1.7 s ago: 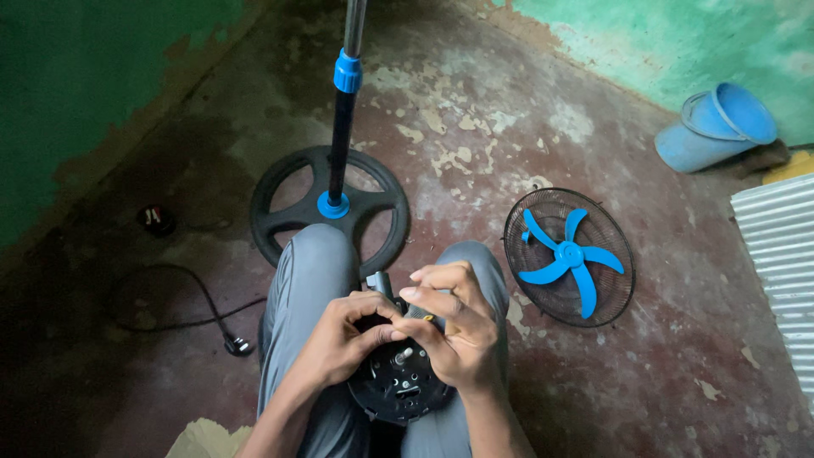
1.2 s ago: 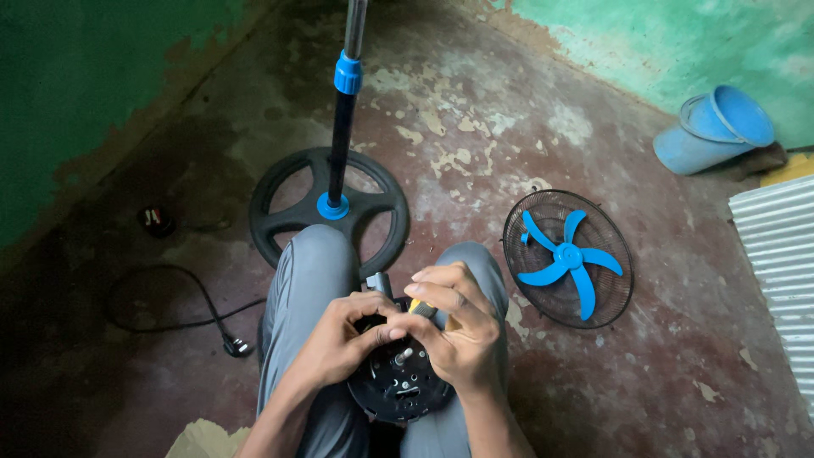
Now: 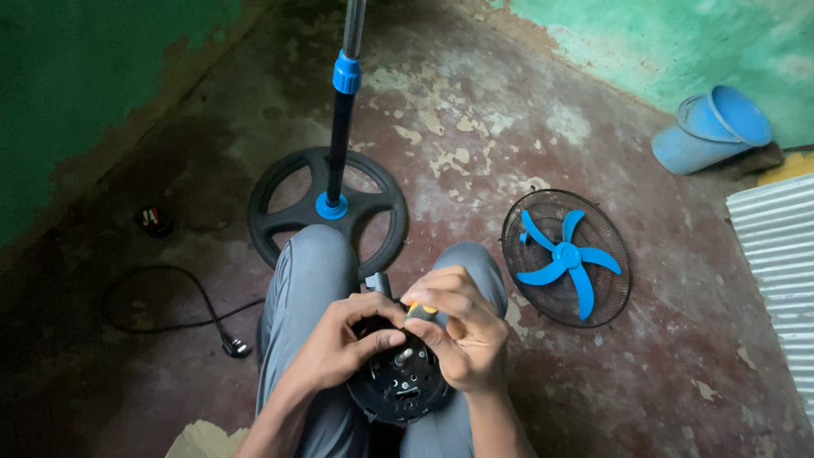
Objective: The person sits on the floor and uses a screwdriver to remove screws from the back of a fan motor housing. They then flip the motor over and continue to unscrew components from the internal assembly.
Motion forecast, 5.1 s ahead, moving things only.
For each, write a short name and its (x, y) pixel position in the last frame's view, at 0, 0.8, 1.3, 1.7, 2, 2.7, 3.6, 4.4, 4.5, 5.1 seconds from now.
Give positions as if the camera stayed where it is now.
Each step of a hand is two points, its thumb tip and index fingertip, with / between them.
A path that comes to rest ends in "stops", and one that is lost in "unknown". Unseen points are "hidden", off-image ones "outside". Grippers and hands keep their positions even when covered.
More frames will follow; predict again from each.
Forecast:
right hand: (409, 322)/(416, 296) (414, 323)/(411, 294) (402, 324)/(413, 295) (397, 334)/(405, 302) (405, 331)/(405, 301) (416, 325)/(410, 304) (418, 311)/(416, 287) (426, 319)/(419, 295) (416, 312)/(419, 290) (421, 321)/(412, 296)

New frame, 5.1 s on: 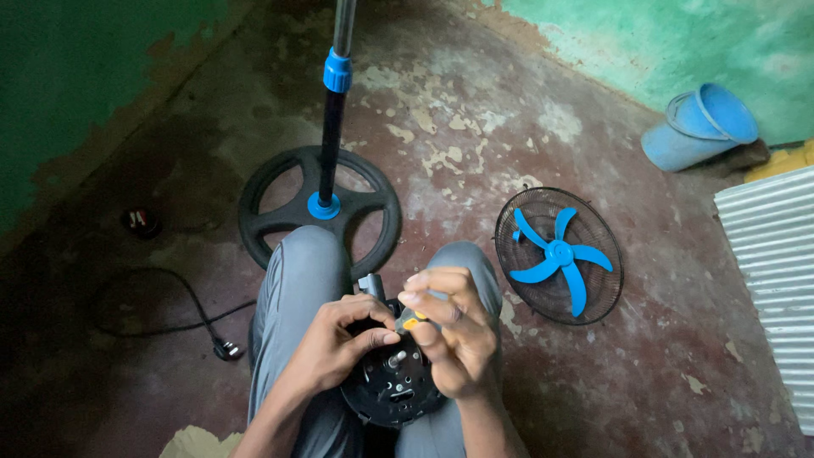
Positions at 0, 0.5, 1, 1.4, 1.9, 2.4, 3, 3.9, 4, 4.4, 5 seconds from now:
right hand: (417, 323)/(408, 298) (417, 320)/(406, 297) (413, 321)/(406, 296) (400, 319)/(413, 296) (402, 321)/(406, 296) (401, 324)/(405, 295) (410, 321)/(406, 292) (398, 322)/(409, 293) (418, 324)/(408, 296) (397, 326)/(404, 293) (413, 320)/(409, 291)

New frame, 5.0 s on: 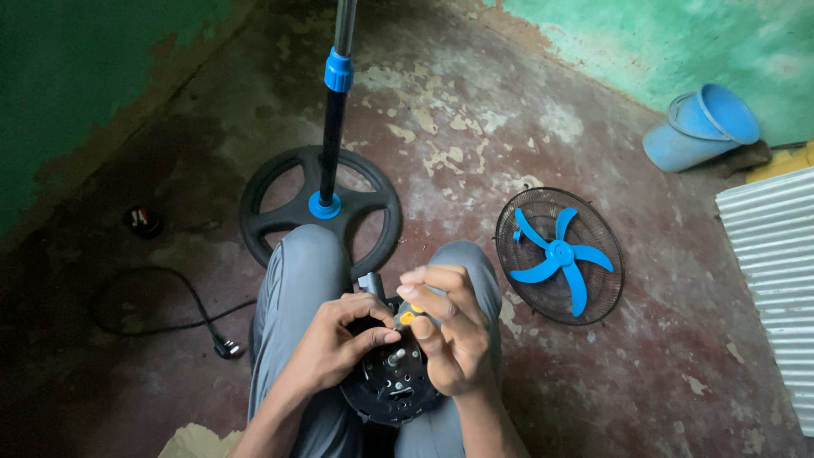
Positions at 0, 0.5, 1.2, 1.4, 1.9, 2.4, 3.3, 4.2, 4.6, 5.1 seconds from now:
yellow and grey screwdriver: (410, 314) (410, 310) (417, 310) (409, 311) (408, 316) (406, 315) (412, 315) (410, 316) (416, 328) (414, 336)
left hand: (398, 338)/(390, 331) (397, 337)/(390, 332) (396, 338)/(392, 330) (396, 336)/(392, 333) (395, 338)/(392, 331) (395, 336)/(390, 331) (396, 337)/(391, 331) (392, 336)/(394, 332) (369, 302)/(380, 282) (370, 313)/(382, 307)
right hand: (412, 319)/(408, 289) (400, 312)/(407, 287) (398, 316)/(412, 288) (417, 317)/(409, 285) (415, 322)/(402, 294) (418, 319)/(403, 293) (416, 318)/(408, 293) (398, 326)/(405, 298) (408, 335)/(412, 306) (419, 346)/(412, 306)

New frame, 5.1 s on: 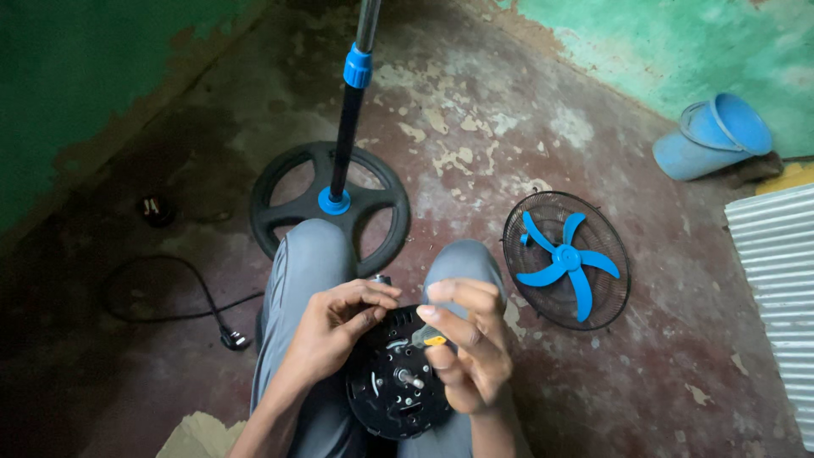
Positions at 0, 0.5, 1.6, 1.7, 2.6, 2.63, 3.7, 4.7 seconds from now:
left hand: (381, 314)/(393, 308) (385, 318)/(392, 315) (400, 358)/(408, 346) (401, 358)/(409, 348) (399, 355)/(404, 346) (399, 355)/(406, 346) (401, 357)/(405, 344) (399, 352)/(406, 334)
right hand: (433, 349)/(428, 309) (421, 365)/(418, 329) (428, 340)/(415, 309) (418, 340)/(414, 313) (417, 351)/(411, 327) (414, 348)/(411, 323) (438, 347)/(421, 316) (418, 347)/(410, 318)

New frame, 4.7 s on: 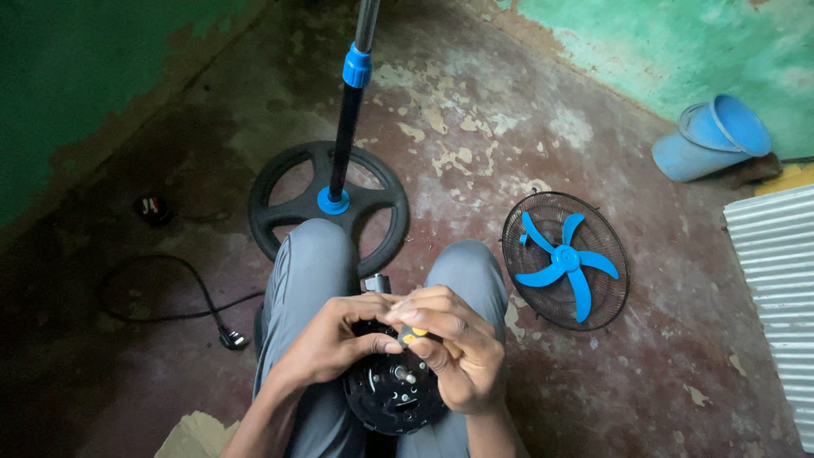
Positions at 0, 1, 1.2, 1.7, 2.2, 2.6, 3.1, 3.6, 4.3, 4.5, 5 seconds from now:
right hand: (413, 345)/(406, 316) (390, 348)/(402, 311) (396, 358)/(394, 312) (413, 349)/(402, 330) (393, 347)/(387, 314) (392, 347)/(401, 309) (391, 347)/(416, 310) (396, 351)/(416, 321) (406, 344)/(406, 314) (386, 356)/(399, 317) (415, 350)/(398, 317)

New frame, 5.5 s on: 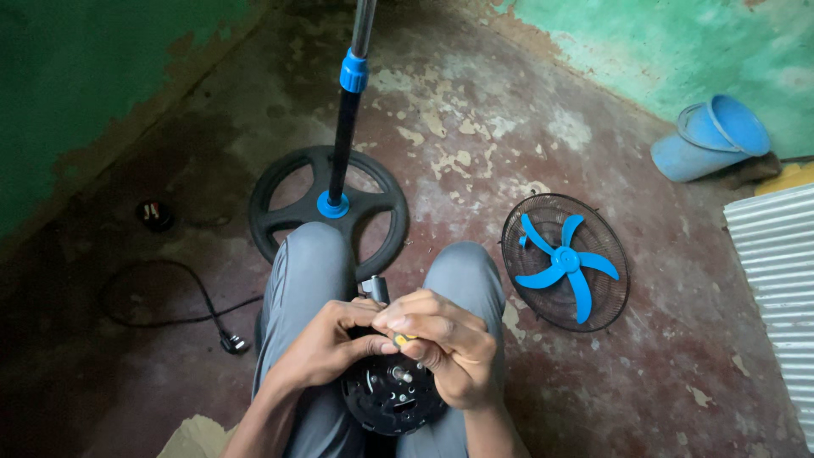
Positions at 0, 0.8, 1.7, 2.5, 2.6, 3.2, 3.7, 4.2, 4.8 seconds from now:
yellow and grey screwdriver: (404, 338) (408, 336) (411, 330) (407, 340) (409, 336) (416, 332) (412, 336) (422, 336) (419, 330)
right hand: (406, 346)/(392, 324) (416, 343)/(398, 314) (404, 343)/(400, 310) (415, 351)/(399, 318) (416, 344)/(401, 315) (405, 349)/(415, 313) (398, 355)/(407, 315) (389, 345)/(417, 316) (431, 343)/(413, 310)

